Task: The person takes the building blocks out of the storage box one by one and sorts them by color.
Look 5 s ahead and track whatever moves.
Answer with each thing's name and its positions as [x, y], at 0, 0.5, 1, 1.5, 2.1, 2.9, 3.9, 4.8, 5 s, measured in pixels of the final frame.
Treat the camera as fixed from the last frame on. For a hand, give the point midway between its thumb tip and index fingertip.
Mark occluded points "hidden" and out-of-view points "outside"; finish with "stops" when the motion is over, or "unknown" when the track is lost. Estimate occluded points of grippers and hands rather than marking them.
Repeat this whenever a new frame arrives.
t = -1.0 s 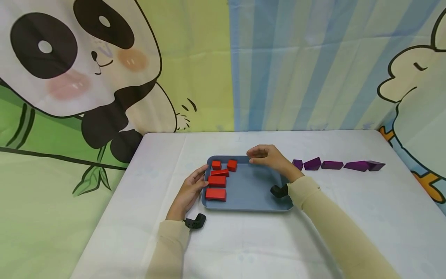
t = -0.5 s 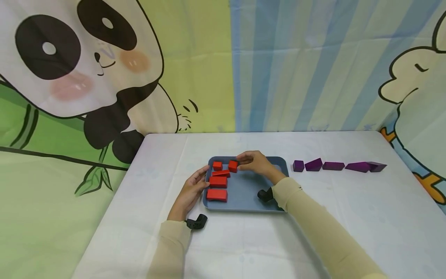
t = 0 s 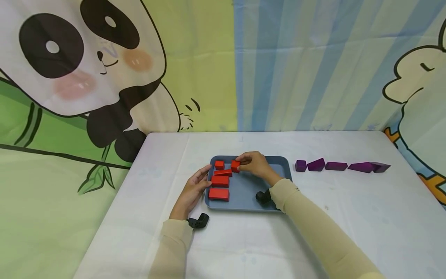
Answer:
red cube block: [236, 166] [251, 160] [284, 161] [301, 172] [302, 179] hidden [303, 179] stops
red arch block: [219, 195] [219, 195] [219, 195] [219, 195] [219, 195] [219, 195] [219, 195] [224, 191] [231, 188]
right hand: [236, 165] [251, 158] [285, 159] [304, 171] [305, 176] [282, 174] [229, 190] [229, 189] [236, 187]

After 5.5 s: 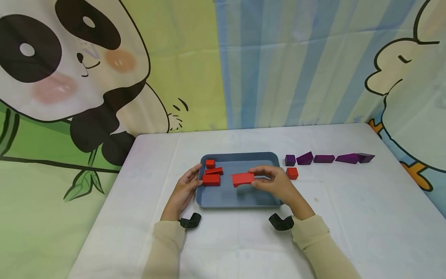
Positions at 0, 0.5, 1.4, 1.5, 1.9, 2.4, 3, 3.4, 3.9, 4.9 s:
red arch block: [243, 179] [274, 168] [312, 168] [312, 169] [311, 172] stops
right hand: [250, 179] [281, 167] [318, 166] [318, 168] [317, 171] [312, 161] [271, 148] [244, 153] [227, 160] [218, 168]

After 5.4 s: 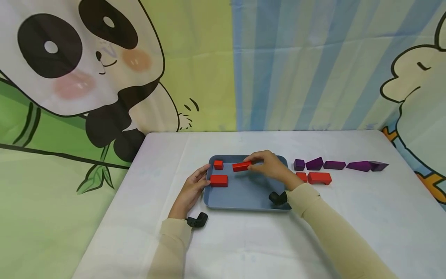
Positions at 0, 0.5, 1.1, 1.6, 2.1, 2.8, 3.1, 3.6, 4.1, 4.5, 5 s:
thin red rectangular block: [242, 166] [271, 161] [301, 162] [329, 167] [345, 174] [345, 177] stops
right hand: [244, 166] [274, 161] [304, 162] [334, 166] [350, 173] [353, 177] [349, 169] [319, 159] [286, 154] [260, 157] [241, 163]

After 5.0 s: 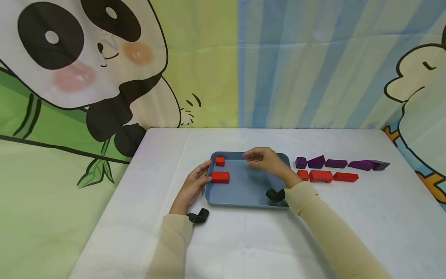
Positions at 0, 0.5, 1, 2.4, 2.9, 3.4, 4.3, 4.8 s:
thick red rectangular block: [220, 177] [220, 177] [220, 177] [254, 162] [281, 162] [314, 163] [375, 167] [376, 176]
right hand: [244, 160] [230, 168] [222, 177] [258, 162] [285, 162] [319, 162] [379, 165] [381, 173]

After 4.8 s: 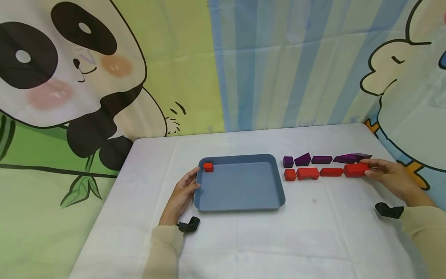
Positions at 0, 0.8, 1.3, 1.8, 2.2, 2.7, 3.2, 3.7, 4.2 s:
right hand: [364, 166] [366, 162] [343, 150] [302, 144] [271, 145] [244, 150] [227, 157] [216, 162] [209, 165]

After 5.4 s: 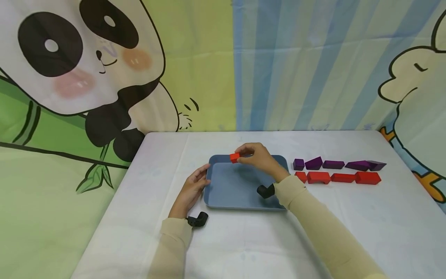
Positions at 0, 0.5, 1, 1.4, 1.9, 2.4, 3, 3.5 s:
small red cube block: [235, 157] [259, 152] [279, 153] [299, 155] [333, 161] [365, 163] [388, 168] [390, 175]
right hand: [235, 157] [259, 151] [279, 152] [299, 153] [334, 158] [368, 160] [392, 165] [395, 172]

